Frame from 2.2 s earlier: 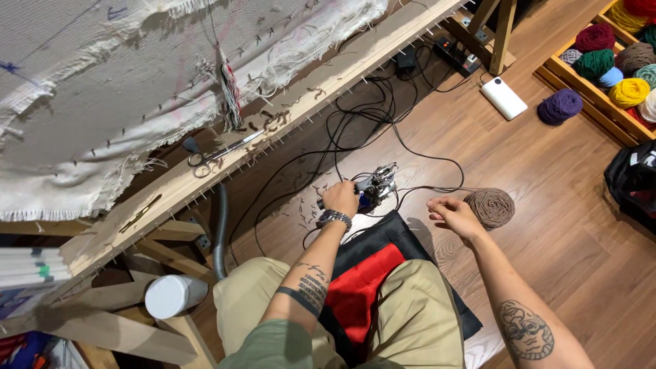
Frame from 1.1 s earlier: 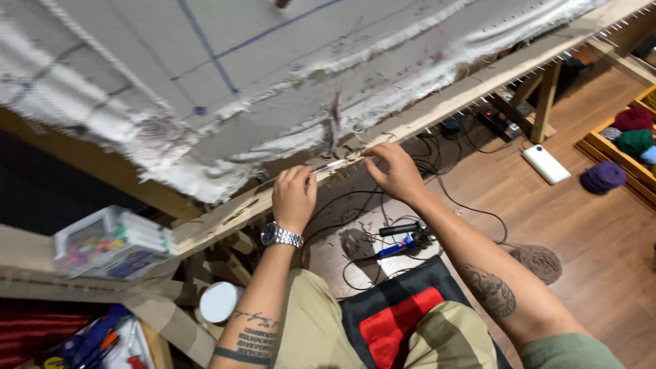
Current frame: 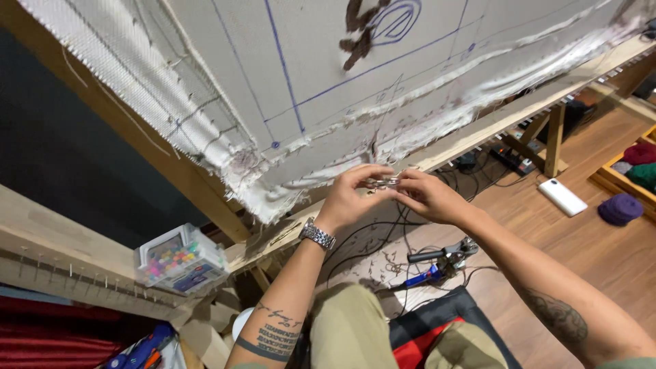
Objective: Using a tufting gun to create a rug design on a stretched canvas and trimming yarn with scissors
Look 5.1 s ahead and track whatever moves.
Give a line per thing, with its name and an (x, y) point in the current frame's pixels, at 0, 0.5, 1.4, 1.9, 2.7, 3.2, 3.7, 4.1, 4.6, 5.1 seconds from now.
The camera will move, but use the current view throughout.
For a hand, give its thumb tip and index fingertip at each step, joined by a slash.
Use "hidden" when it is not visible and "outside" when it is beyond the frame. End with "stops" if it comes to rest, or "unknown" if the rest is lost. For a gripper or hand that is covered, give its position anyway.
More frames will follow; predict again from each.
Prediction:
silver scissors: (383, 182) (418, 150) (434, 39) (423, 35) (416, 34) (419, 30) (422, 30) (407, 31) (418, 29) (416, 27)
left hand: (393, 193)/(391, 171) (415, 171)/(403, 149) (375, 45)/(372, 10) (371, 39)/(370, 10) (367, 30)/(366, 8) (365, 31)/(364, 7) (362, 33)/(363, 7) stops
right hand: (394, 196)/(396, 194) (430, 154)/(428, 154) (411, 30)/(406, 21) (399, 25)/(393, 20) (389, 22)/(384, 16) (392, 21)/(386, 16) (393, 21)/(386, 16) (382, 20)/(378, 13) (388, 21)/(383, 16) (388, 20)/(382, 14)

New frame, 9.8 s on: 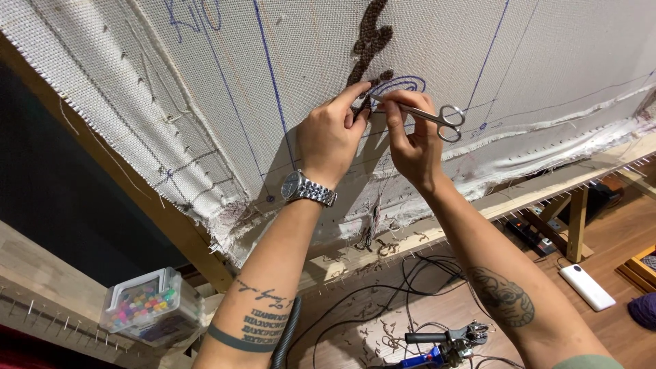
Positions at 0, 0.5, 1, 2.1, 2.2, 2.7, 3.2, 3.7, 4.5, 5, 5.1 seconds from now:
silver scissors: (420, 113) (416, 114) (417, 114) (447, 109) (449, 109) (436, 108) (433, 106) stops
left hand: (364, 114)/(369, 87) (363, 114)/(367, 86) (365, 114)/(368, 86) (372, 116)/(372, 106) (370, 115)/(369, 107) (368, 121)/(370, 107) (365, 120)/(369, 106) (367, 124)/(369, 106) stops
right hand: (387, 102)/(383, 97) (385, 102)/(381, 97) (387, 103)/(383, 96) (420, 102)/(407, 102) (422, 102)/(408, 102) (408, 101)/(398, 98) (406, 97)/(396, 96) stops

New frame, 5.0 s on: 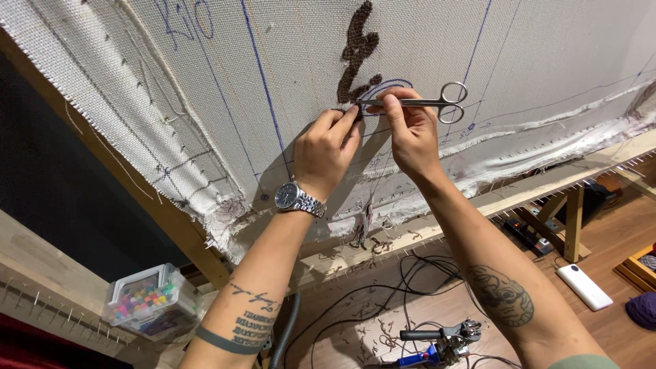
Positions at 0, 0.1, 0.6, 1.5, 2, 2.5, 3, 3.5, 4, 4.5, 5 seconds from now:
silver scissors: (415, 103) (415, 102) (416, 100) (416, 93) (427, 89) (388, 93) (419, 81) (396, 101) (397, 90) (400, 116) (370, 167)
left hand: (356, 126)/(357, 108) (356, 126)/(357, 108) (356, 127)/(358, 107) (359, 132)/(357, 109) (358, 133)/(357, 112) (353, 137)/(353, 123) (358, 138)/(357, 117) (357, 142)/(355, 119) (352, 158)/(353, 141) (336, 207)/(337, 196) (331, 272)/(327, 263)
right hand: (388, 97)/(379, 97) (387, 97)/(378, 97) (388, 94)/(379, 96) (390, 88)/(379, 91) (410, 85)/(399, 91) (356, 107)/(361, 104) (382, 94)/(375, 98) (365, 109)/(364, 105) (366, 107)/(363, 109) (371, 117)/(366, 114) (371, 157)/(371, 133)

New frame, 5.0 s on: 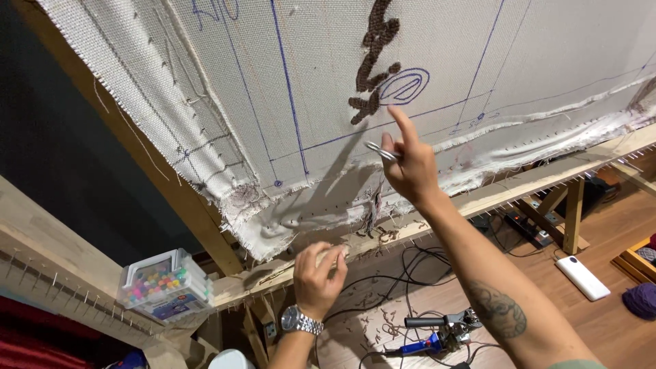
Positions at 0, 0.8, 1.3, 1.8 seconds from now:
silver scissors: (385, 153) (307, 255) stops
left hand: (342, 257)/(339, 248) (313, 302)/(313, 297) (293, 290)/(275, 273) (335, 290)/(331, 279)
right hand: (385, 143)/(386, 120) (319, 258)/(316, 255) (316, 259)/(312, 257) (354, 262)/(345, 252)

